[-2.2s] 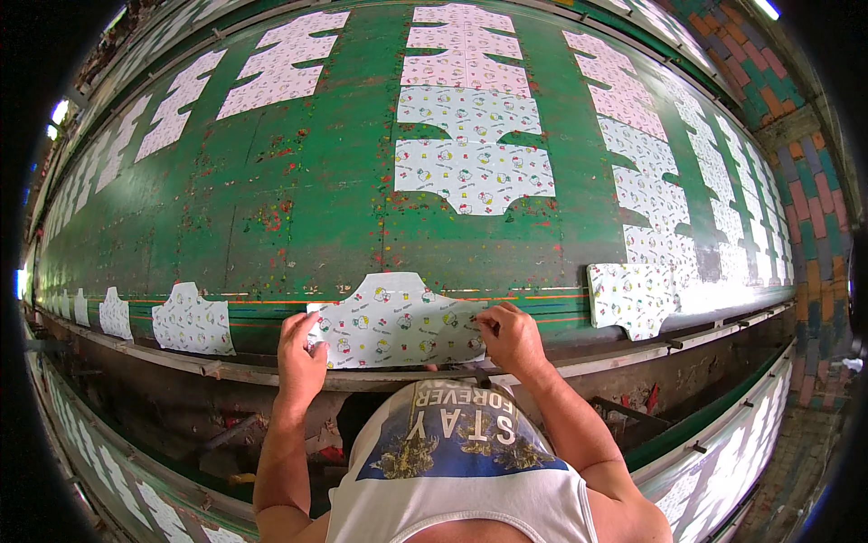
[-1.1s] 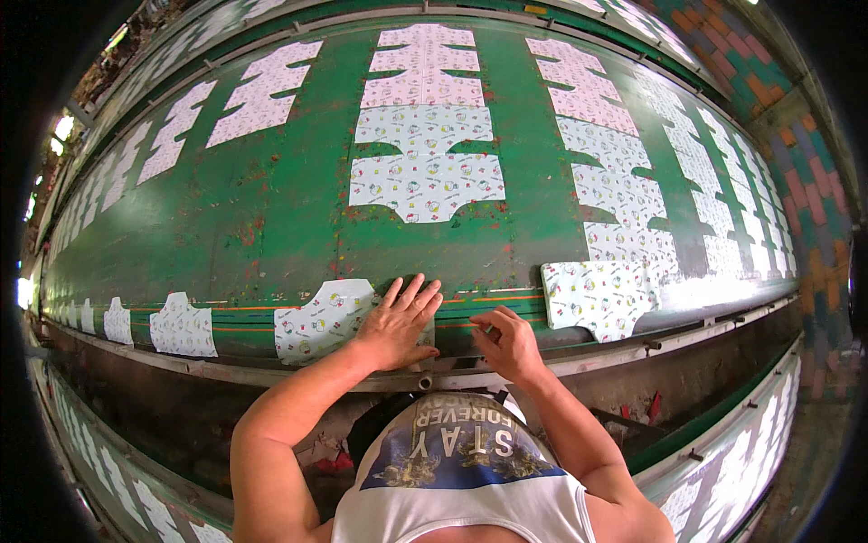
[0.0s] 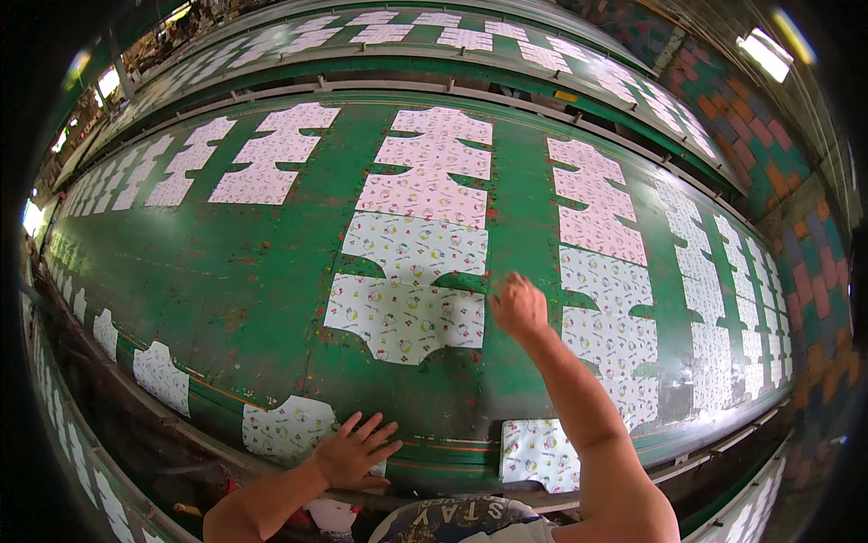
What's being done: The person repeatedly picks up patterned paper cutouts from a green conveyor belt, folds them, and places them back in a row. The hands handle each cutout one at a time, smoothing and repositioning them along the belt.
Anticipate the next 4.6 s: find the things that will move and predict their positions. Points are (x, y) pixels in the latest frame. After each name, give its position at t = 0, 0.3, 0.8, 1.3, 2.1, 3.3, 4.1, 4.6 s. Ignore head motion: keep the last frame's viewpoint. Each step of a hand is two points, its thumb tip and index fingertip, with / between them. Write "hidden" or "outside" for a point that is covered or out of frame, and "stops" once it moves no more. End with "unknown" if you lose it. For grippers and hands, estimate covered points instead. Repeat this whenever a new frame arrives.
light blue patterned cutout: (416, 247) (416, 248) (389, 269) (398, 357) (408, 319) (558, 477) (551, 442) (561, 447)
left hand: (388, 483)/(399, 444) (389, 488)/(400, 448) (387, 427)/(386, 394) (328, 325)/(326, 325) (344, 291)/(339, 274) (462, 470)/(466, 462) (483, 425)/(475, 403) (501, 425)/(495, 403)
right hand: (492, 296)/(496, 290) (487, 236)/(496, 233) (409, 334)/(411, 328) (498, 339)/(495, 336) (488, 307)/(492, 302) (627, 458)/(628, 453) (612, 415)/(613, 409) (607, 427)/(610, 410)

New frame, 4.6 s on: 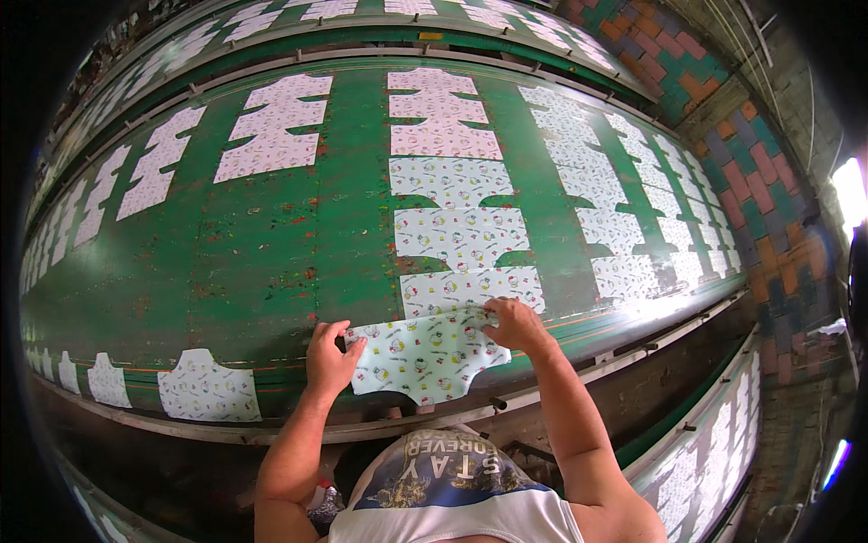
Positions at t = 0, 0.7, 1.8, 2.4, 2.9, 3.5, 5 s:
stack of patterned cutouts: (429, 358) (487, 362) (589, 314) stops
light blue patterned cutout: (452, 181) (452, 181) (452, 181) (443, 188) (428, 241) (459, 242) (487, 325)
left hand: (359, 341)/(345, 318) (401, 354)/(403, 343) (371, 305)/(342, 286) (376, 313)/(347, 292) (387, 264)/(392, 230) (386, 229)/(382, 228) (404, 315)/(401, 311)
right hand: (487, 329)/(488, 311) (556, 373)/(556, 353) (572, 223)/(573, 222) (497, 170)/(502, 168) (487, 301)/(485, 296) (521, 218)/(517, 215) (561, 309)/(550, 300)

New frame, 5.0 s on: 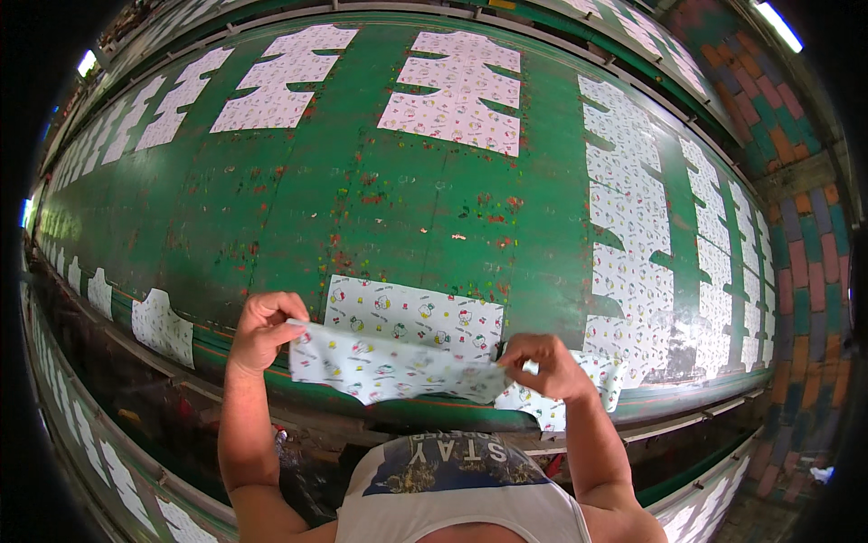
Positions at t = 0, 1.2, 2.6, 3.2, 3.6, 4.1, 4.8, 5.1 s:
light blue patterned cutout: (393, 367) (524, 262) stops
light blue patterned cutout: (415, 315) (415, 315) (355, 296) (343, 328) (339, 360) (337, 369) (325, 370) (335, 371)
left hand: (299, 328)/(298, 323) (434, 347)/(427, 298) (305, 268)/(315, 252) (270, 336)/(269, 310) (269, 367)/(272, 352) (270, 379)/(267, 356) stops
right hand: (506, 374)/(494, 361) (530, 312)/(528, 309) (455, 407)/(398, 366) (411, 355)/(424, 324) (408, 392)/(409, 375) (406, 402)/(407, 385) (375, 410)/(371, 394) (406, 403)/(407, 383)

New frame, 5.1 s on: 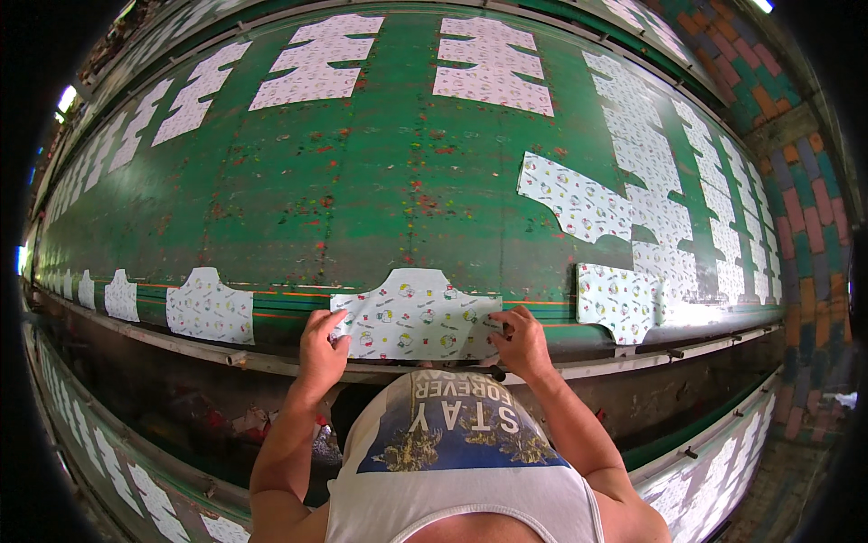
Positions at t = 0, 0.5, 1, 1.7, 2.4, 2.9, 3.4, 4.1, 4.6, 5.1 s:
stack of patterned cutouts: (618, 301) (618, 301) (618, 301) (618, 301) (618, 301) (618, 301) (618, 301) (604, 300) (618, 302) (638, 311)
left hand: (346, 339)/(343, 313) (345, 342)/(343, 317) (381, 361)/(396, 356) (347, 336)/(343, 317) (344, 337)/(340, 310) (422, 335)/(417, 286) (431, 338)/(435, 286) (562, 325)/(568, 288) (587, 290)/(586, 274) (571, 300)/(575, 284)
right hand: (494, 338)/(493, 317) (493, 342)/(492, 321) (491, 337)/(493, 322) (492, 334)/(493, 322) (493, 334)/(490, 326) (491, 328)/(491, 321) (526, 331)/(529, 318) (646, 290)/(647, 269) (645, 290)/(646, 277) (671, 315)/(664, 291)

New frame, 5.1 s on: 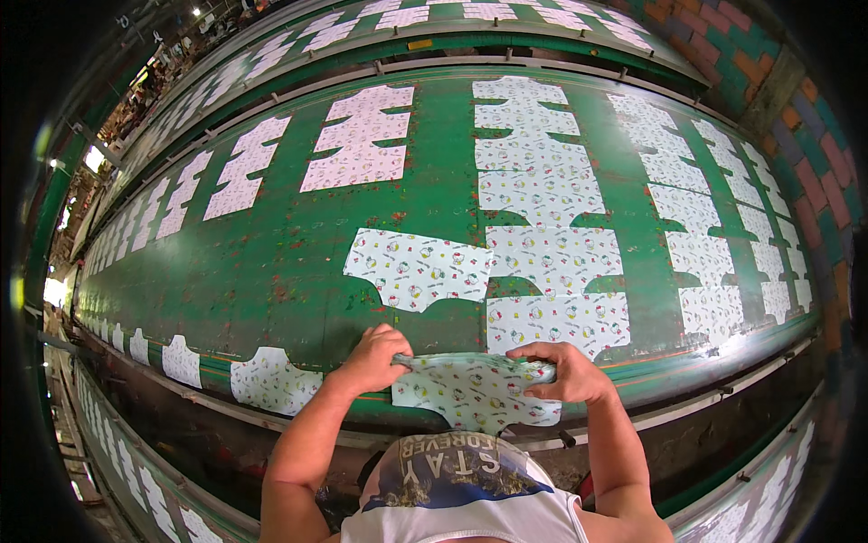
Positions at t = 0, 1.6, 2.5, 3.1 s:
stack of patterned cutouts: (475, 388) (377, 295) (513, 359) (671, 363)
left hand: (404, 373)/(408, 357) (359, 246)/(369, 235) (450, 313)/(451, 314) (622, 343)/(619, 346)
right hand: (527, 393)/(515, 362) (403, 361)/(401, 344) (584, 358)/(590, 339) (711, 358)/(719, 344)

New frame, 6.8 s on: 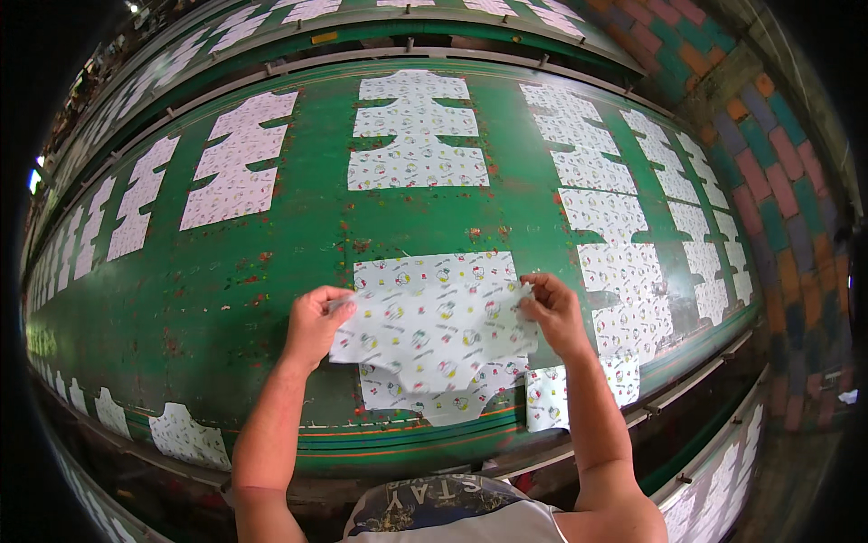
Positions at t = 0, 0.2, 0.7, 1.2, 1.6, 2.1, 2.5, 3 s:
light blue patterned cutout: (431, 333) (443, 288) (434, 285) stops
light blue patterned cutout: (445, 394) (445, 394) (445, 394) (439, 373) (473, 477) (351, 448) (353, 395) (379, 432)
left hand: (353, 306)/(354, 298) (364, 273)/(361, 255) (357, 271)/(349, 244) (385, 306)/(386, 282) (480, 484)/(482, 471) (310, 411)/(313, 397) (300, 405)/(291, 385) (316, 446)/(315, 433)
right hand: (522, 303)/(522, 284) (519, 271)/(520, 255) (515, 256)/(518, 250) (509, 345)/(513, 347) (512, 436)/(498, 426) (416, 487)/(411, 475) (449, 358)/(449, 339) (457, 426)/(453, 409)

